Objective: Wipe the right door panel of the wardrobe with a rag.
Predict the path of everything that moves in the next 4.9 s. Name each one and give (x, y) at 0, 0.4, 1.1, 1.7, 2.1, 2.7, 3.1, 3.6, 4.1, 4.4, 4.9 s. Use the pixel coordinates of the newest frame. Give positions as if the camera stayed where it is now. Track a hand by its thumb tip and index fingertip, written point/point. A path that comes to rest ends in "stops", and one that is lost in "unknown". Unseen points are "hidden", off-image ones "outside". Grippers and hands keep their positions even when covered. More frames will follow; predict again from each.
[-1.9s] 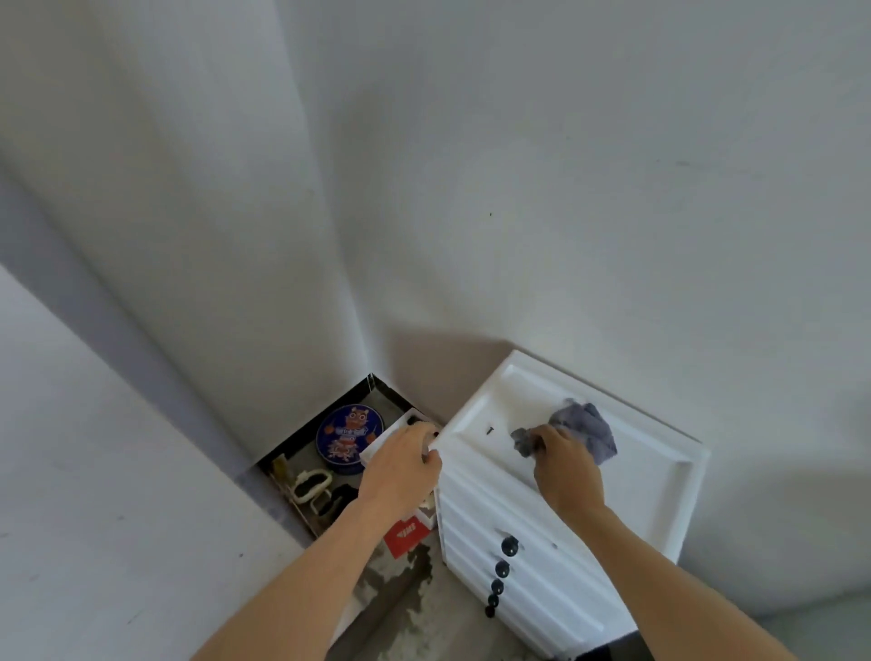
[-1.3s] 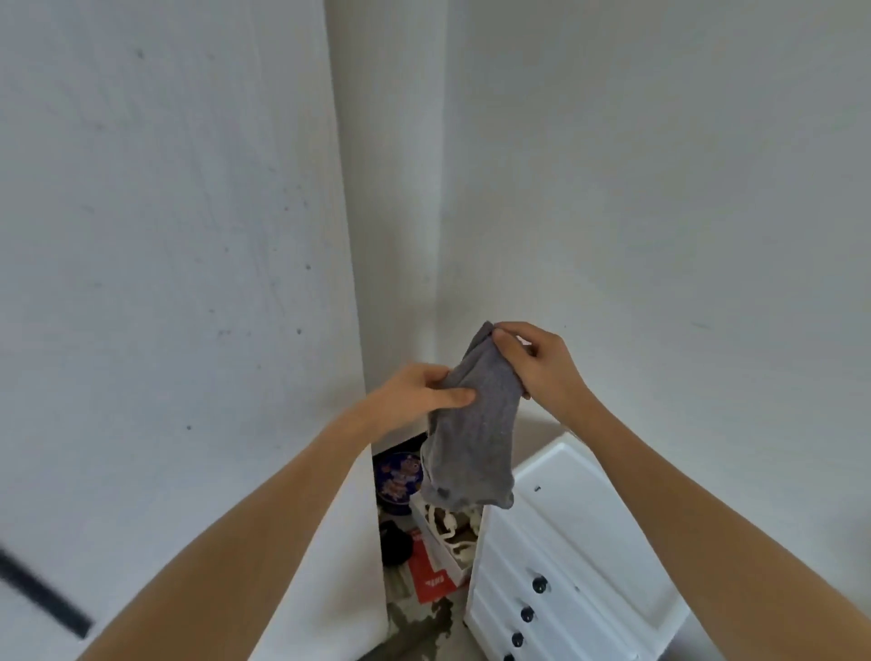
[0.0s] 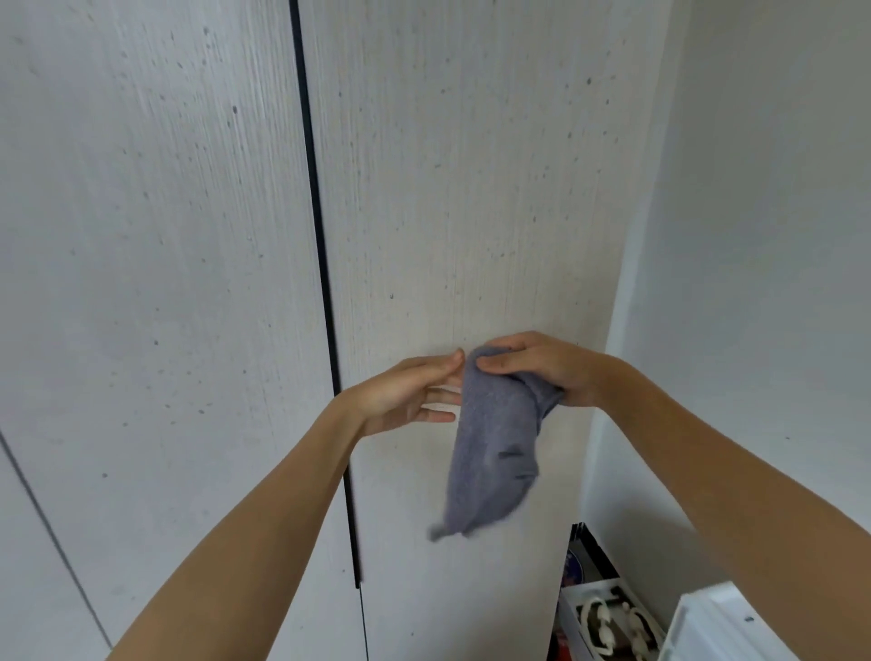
purple-gray rag: (493, 436) (462, 420) (478, 196) outside outside outside outside outside outside outside outside
left hand: (465, 353)/(483, 374) (491, 363)/(487, 369) (430, 82)/(419, 105) outside outside outside outside outside outside outside outside
right hand: (470, 365)/(463, 378) (497, 358)/(502, 355) (492, 171)/(490, 169) outside outside outside outside outside outside outside outside

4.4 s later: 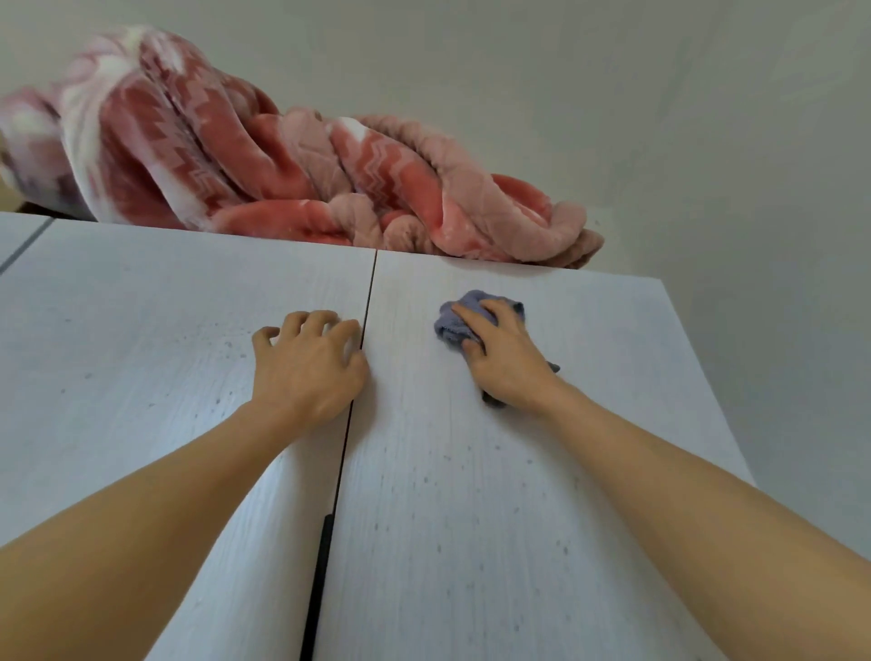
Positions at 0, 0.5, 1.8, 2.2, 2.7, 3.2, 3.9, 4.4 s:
purple-gray rag: (478, 318) (414, 435) (582, 416) (460, 543) (410, 580) (384, 660) outside outside
left hand: (355, 341)/(357, 324) (330, 428)/(336, 384) (371, 461)/(343, 416) (336, 493)/(339, 482) (283, 611)/(295, 550) outside/(280, 580) outside/(277, 624) outside
right hand: (462, 333)/(452, 295) (423, 469)/(389, 433) (569, 440)/(553, 391) (473, 593)/(420, 543) (403, 649)/(365, 580) outside outside outside

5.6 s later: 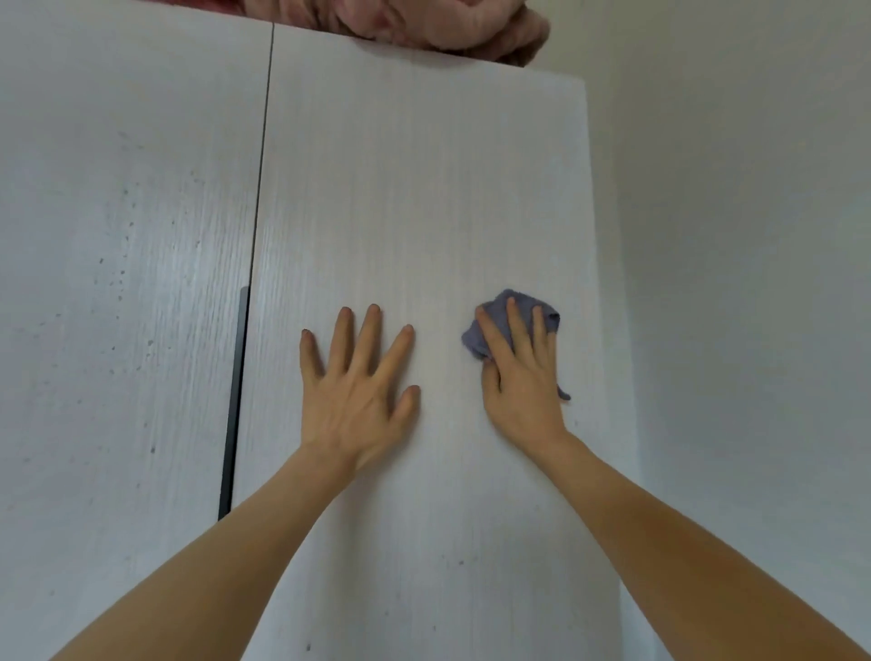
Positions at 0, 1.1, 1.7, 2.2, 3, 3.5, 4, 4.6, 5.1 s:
purple-gray rag: (512, 324) (515, 355) (345, 428) (324, 349) outside outside (421, 602) (527, 597) (574, 440)
left hand: (410, 386)/(396, 334) (415, 378)/(402, 322) (269, 406)/(259, 352) (234, 425)/(234, 374) (214, 574)/(214, 512) (212, 594)/(202, 528) (252, 573)/(208, 520) (444, 575)/(444, 512) (472, 546)/(466, 486)
right hand: (492, 355)/(482, 306) (499, 388)/(486, 338) (343, 465)/(304, 428) (314, 389)/(292, 344) outside outside (434, 627)/(384, 590) (538, 620)/(498, 581) (571, 470)/(562, 420)

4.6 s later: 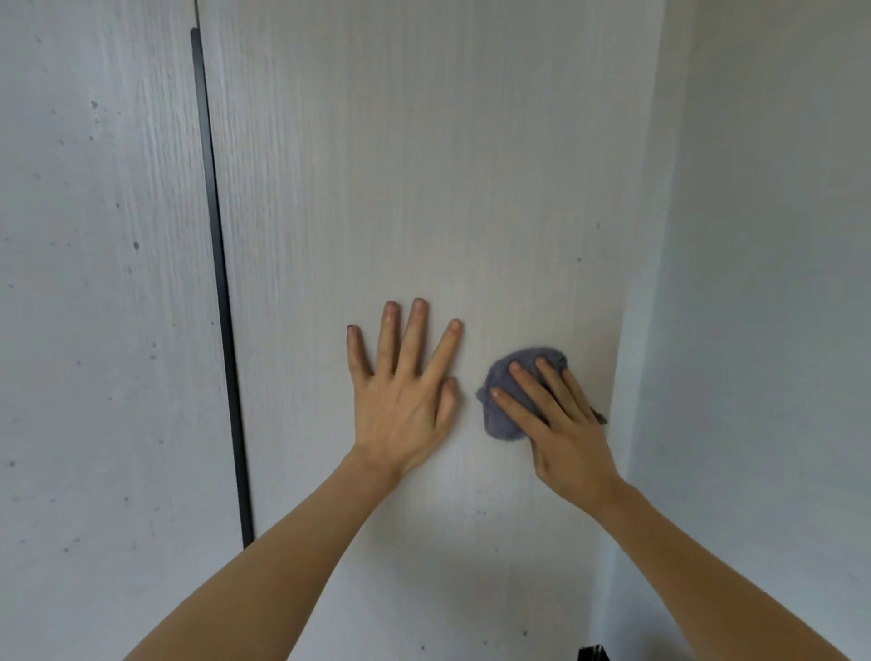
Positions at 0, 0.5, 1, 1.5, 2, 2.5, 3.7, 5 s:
purple-gray rag: (524, 391) (595, 246) (576, 346) (489, 381) (393, 465) (336, 577) (318, 600) (428, 559)
left hand: (446, 369)/(447, 313) (474, 347)/(470, 290) (457, 368)/(456, 312) (381, 449)/(386, 397) (295, 485)/(300, 428) (230, 532)/(231, 471) (221, 592)/(227, 528) (317, 576)/(306, 521)
right hand: (533, 411)/(497, 375) (585, 278)/(585, 222) (565, 376)/(558, 324) (480, 409)/(462, 363) (406, 483)/(358, 455) (345, 595)/(310, 581) (329, 613)/(283, 598) (423, 582)/(394, 543)

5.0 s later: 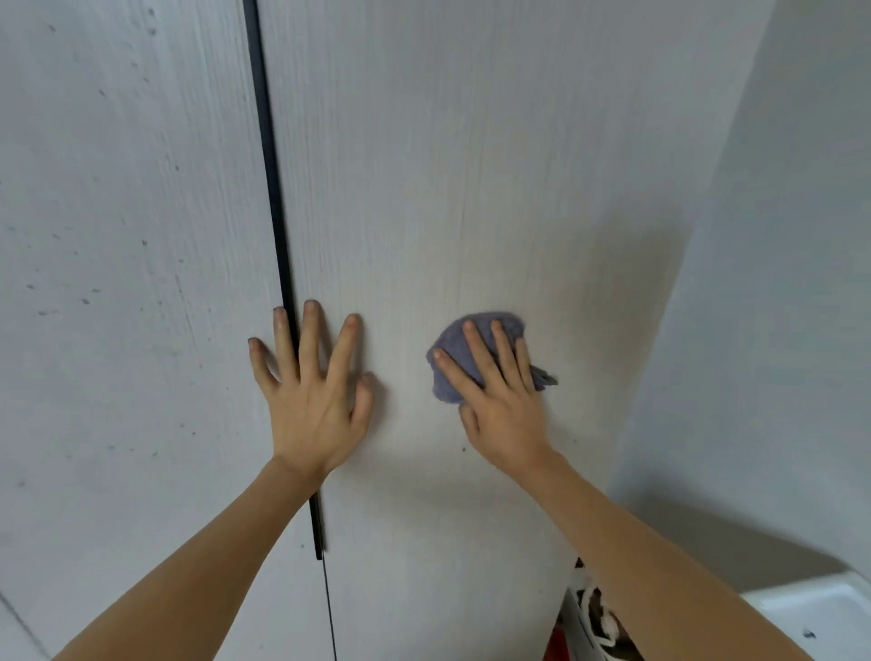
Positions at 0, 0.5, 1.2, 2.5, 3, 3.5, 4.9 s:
purple-gray rag: (476, 356) (455, 342) (538, 316) (391, 282) (352, 434) (405, 439) (496, 486)
left hand: (359, 365)/(345, 310) (368, 357)/(347, 311) (386, 371)/(360, 309) (304, 423)/(301, 341) (297, 445)/(293, 393) (314, 481)/(300, 436) (408, 525)/(397, 487)
right hand: (469, 380)/(441, 338) (452, 374)/(426, 329) (512, 344)/(508, 283) (377, 303)/(363, 248) (342, 468)/(325, 433) (413, 458)/(377, 438) (493, 497)/(470, 485)

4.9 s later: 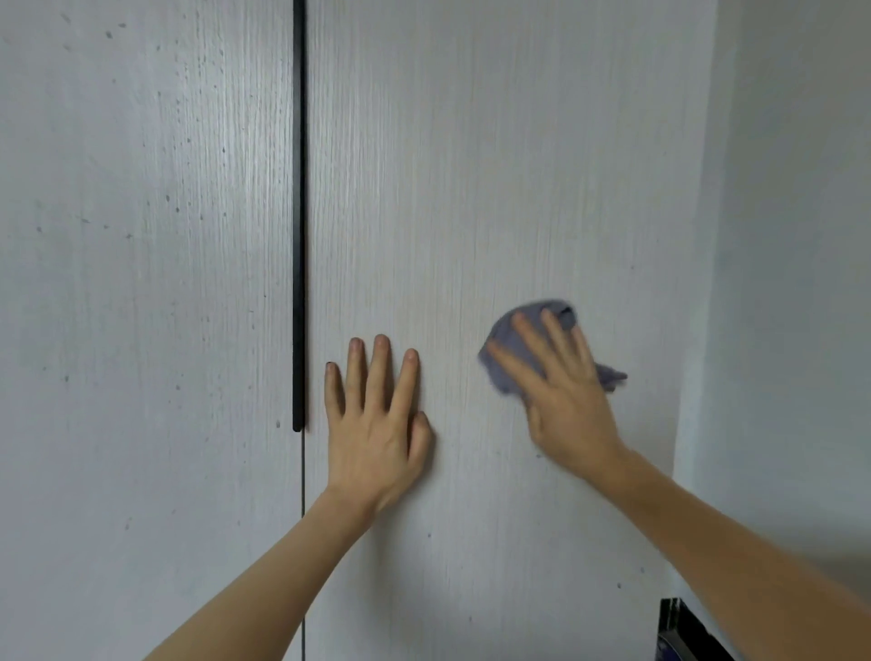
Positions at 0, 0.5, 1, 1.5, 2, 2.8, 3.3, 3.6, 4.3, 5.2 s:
purple-gray rag: (532, 346) (609, 293) (633, 244) (607, 260) (553, 233) (412, 286) (406, 504) (377, 377) (457, 466) (532, 568)
left hand: (414, 406)/(401, 346) (431, 402)/(411, 347) (525, 313)/(524, 273) (541, 267)/(539, 227) (470, 269)/(471, 232) (340, 371)/(347, 323) (308, 495)/(325, 440) (287, 513)/(299, 453) (308, 518)/(287, 470) (456, 578)/(466, 513)
right hand: (530, 379)/(496, 336) (587, 323)/(588, 267) (619, 269)/(607, 216) (601, 296)/(568, 248) (533, 269)/(511, 216) (402, 326)/(377, 285) (418, 532)/(365, 502) (376, 416)/(355, 369) (465, 496)/(431, 458) (541, 600)/(499, 553)

